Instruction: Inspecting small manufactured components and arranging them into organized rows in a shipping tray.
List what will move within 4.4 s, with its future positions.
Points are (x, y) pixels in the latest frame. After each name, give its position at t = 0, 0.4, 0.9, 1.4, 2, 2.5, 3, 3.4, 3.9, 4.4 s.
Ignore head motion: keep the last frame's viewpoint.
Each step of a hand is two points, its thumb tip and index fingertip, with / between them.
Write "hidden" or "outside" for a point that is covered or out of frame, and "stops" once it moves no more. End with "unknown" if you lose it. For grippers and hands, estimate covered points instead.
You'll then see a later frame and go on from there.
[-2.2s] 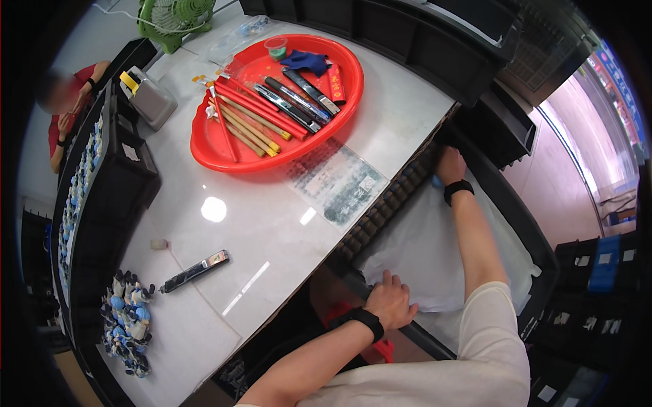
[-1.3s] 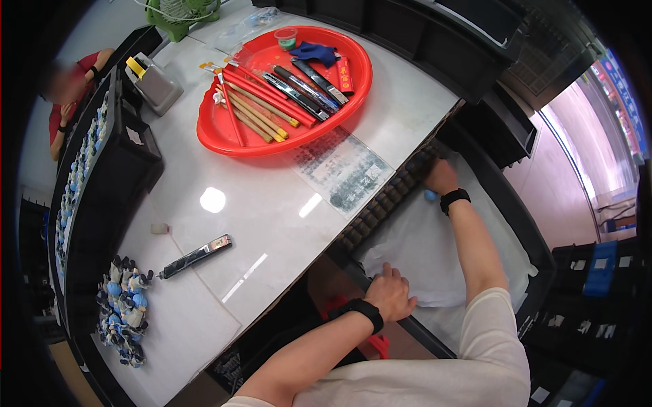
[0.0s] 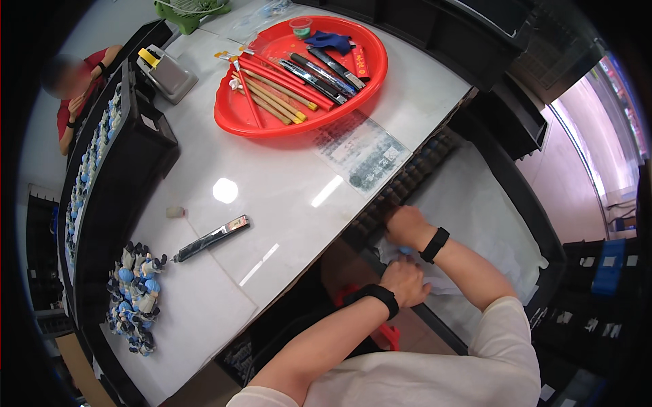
white liner sheet: (464, 224) (471, 217) (475, 219) (454, 233) (442, 233) (443, 237) (470, 214) (463, 230) (468, 239) (456, 227)
blue-haired figurine: (405, 250) (409, 236) (419, 214) (431, 196) (427, 194) (421, 204) (414, 209) (471, 255) (491, 308) (472, 215)
left hand: (427, 284)/(413, 269) (426, 284)/(412, 270) (426, 285)/(411, 271) (425, 285)/(410, 272) (426, 285)/(410, 272) (425, 285)/(410, 272) (426, 284)/(410, 272) (426, 288)/(408, 279) (425, 277)/(410, 270) (417, 283)/(397, 276)
right hand: (389, 229)/(387, 217) (399, 216)/(394, 196) (409, 189)/(411, 177) (418, 168)/(422, 164) (419, 169)/(423, 169) (404, 176)/(416, 175) (398, 184)/(406, 181) (460, 227)/(465, 215) (489, 287)/(494, 275) (475, 196)/(473, 172)

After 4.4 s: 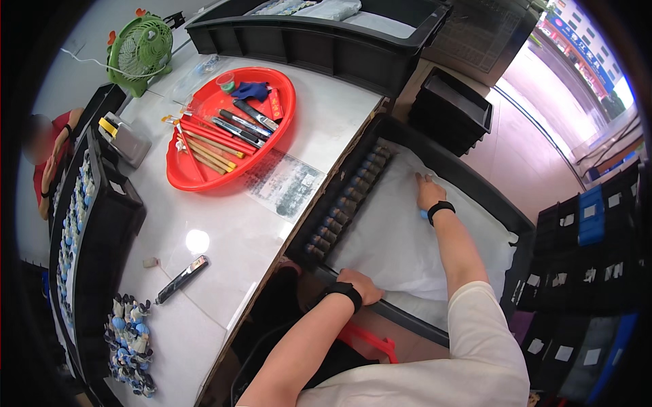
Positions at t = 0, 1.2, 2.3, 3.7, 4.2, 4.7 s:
white liner sheet: (413, 229) (425, 232) (425, 232) (436, 240) (425, 240) (425, 240)
blue-haired figurine: (424, 214) (376, 261) (358, 278) (369, 283) (369, 283) (361, 278)
left hand: (383, 290)/(364, 288) (383, 295)/(375, 294) (319, 351)/(324, 346) (324, 357)/(328, 352) stops
right hand: (425, 195)/(418, 173) (376, 247)/(371, 252) (361, 284)/(365, 279) (432, 299)/(431, 294) (388, 281)/(389, 273) (365, 283)/(365, 274)

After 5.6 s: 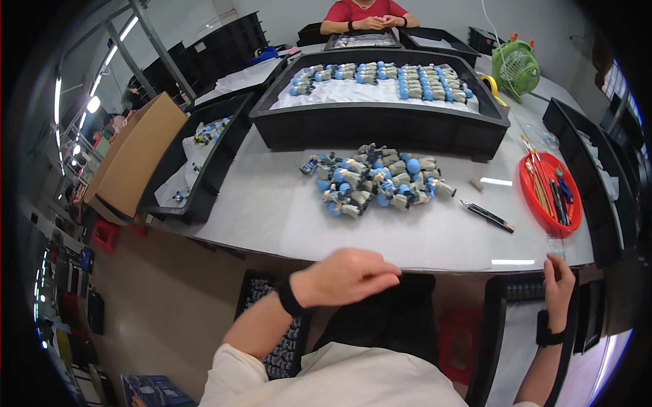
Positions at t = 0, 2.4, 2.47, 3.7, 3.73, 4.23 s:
blue-haired figurine: hidden (409, 227) (409, 230) (510, 327) (506, 330) (493, 332)
left hand: (388, 277)/(394, 268) (397, 222)/(398, 210) (399, 225)/(400, 213) (382, 226)/(386, 216) (381, 225)/(386, 216) (385, 232)/(389, 223)
right hand: (546, 265)/(547, 260) (410, 249)/(420, 223) (411, 250)/(421, 223) (512, 327)/(518, 323) (507, 333)/(512, 329) (493, 336)/(496, 336)

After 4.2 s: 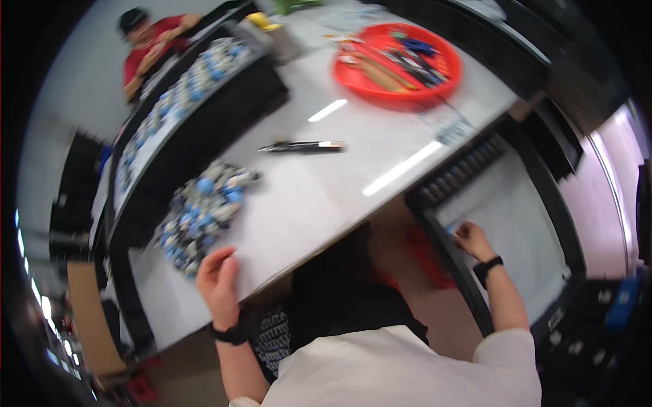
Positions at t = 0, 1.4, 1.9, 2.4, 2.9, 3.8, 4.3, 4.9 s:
blue-haired figurine: hidden (205, 267) (204, 261) (206, 258) (212, 264) (463, 228) hidden hidden
blue-haired figurine: (151, 250) (151, 250) (151, 250) (151, 250) (151, 250) (151, 250) (151, 250) (175, 243)
left hand: (231, 262)/(228, 251) (197, 260)/(210, 250) (205, 261)/(204, 245) (217, 260)/(210, 241) (227, 268)/(215, 251) (225, 269)/(220, 255) (177, 255)/(178, 245) (170, 241)/(165, 239)
right hand: (456, 237)/(461, 234) (232, 264)/(224, 236) (232, 259)/(232, 245) (236, 263)/(232, 235) (228, 264)/(227, 246) (466, 234)/(472, 230) (405, 207)/(403, 201) (243, 265)/(241, 260)

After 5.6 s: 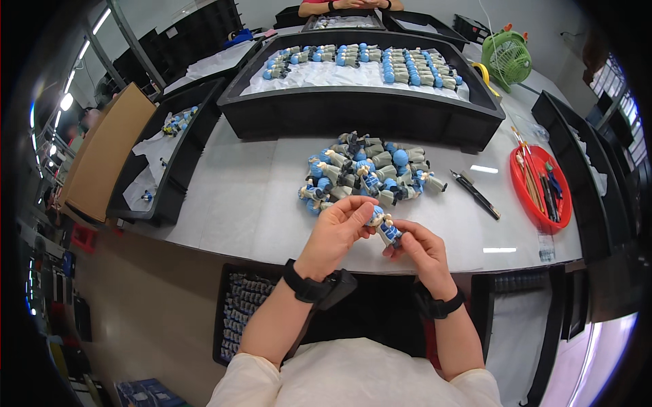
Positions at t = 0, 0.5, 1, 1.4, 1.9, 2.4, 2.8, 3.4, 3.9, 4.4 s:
blue-haired figurine: (385, 226) (387, 220) (394, 219) (395, 222) (484, 251) (494, 325) (498, 321) stops
left hand: (374, 209)/(385, 207) (369, 214)/(374, 199) (376, 217)/(378, 205) (380, 219)/(382, 209) (376, 238)/(378, 218) (368, 230)/(373, 218) (367, 282)/(373, 275) (306, 339)/(307, 338) (306, 350)/(308, 348) (303, 389)/(306, 388)
right hand: (406, 235)/(394, 217) (400, 239)/(396, 218) (402, 242)/(418, 208) (399, 249)/(420, 205) (481, 268)/(493, 251) (493, 330)/(496, 326) (480, 338)/(481, 335) outside outside (435, 398)/(435, 397)

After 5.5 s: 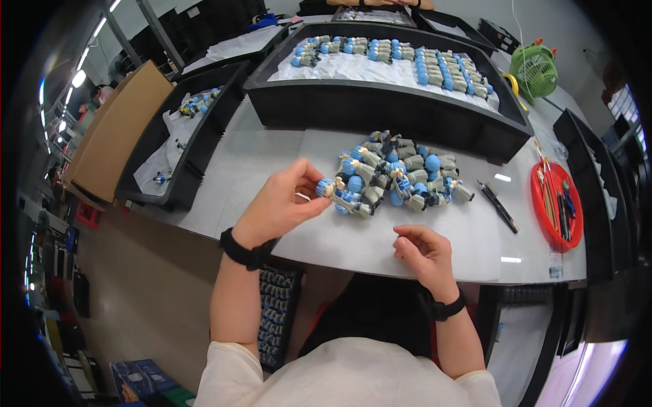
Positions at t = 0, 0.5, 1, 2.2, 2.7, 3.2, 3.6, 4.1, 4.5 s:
blue-haired figurine: (336, 193) (424, 231) (420, 234) (420, 253) (507, 334) (500, 331) (503, 330) (511, 328) (511, 328)
blue-haired figurine: (354, 209) (354, 209) (354, 209) (354, 209) (354, 209) (354, 209) (354, 209) (375, 228) (406, 230)
left hand: (327, 202)/(324, 186) (417, 225)/(423, 209) (409, 226)/(416, 212) (407, 239)/(413, 225) (404, 239)/(409, 229) (411, 246)/(416, 236) (393, 243)/(398, 231) (366, 241)/(368, 218) (385, 216)/(394, 207)
right hand: (399, 243)/(396, 232) (433, 247)/(433, 228) (428, 256)/(448, 222) (444, 273)/(451, 248) (507, 335)/(512, 330) (499, 330)/(504, 327) (536, 302)/(540, 297) (424, 261)/(420, 244) (412, 242)/(412, 222)

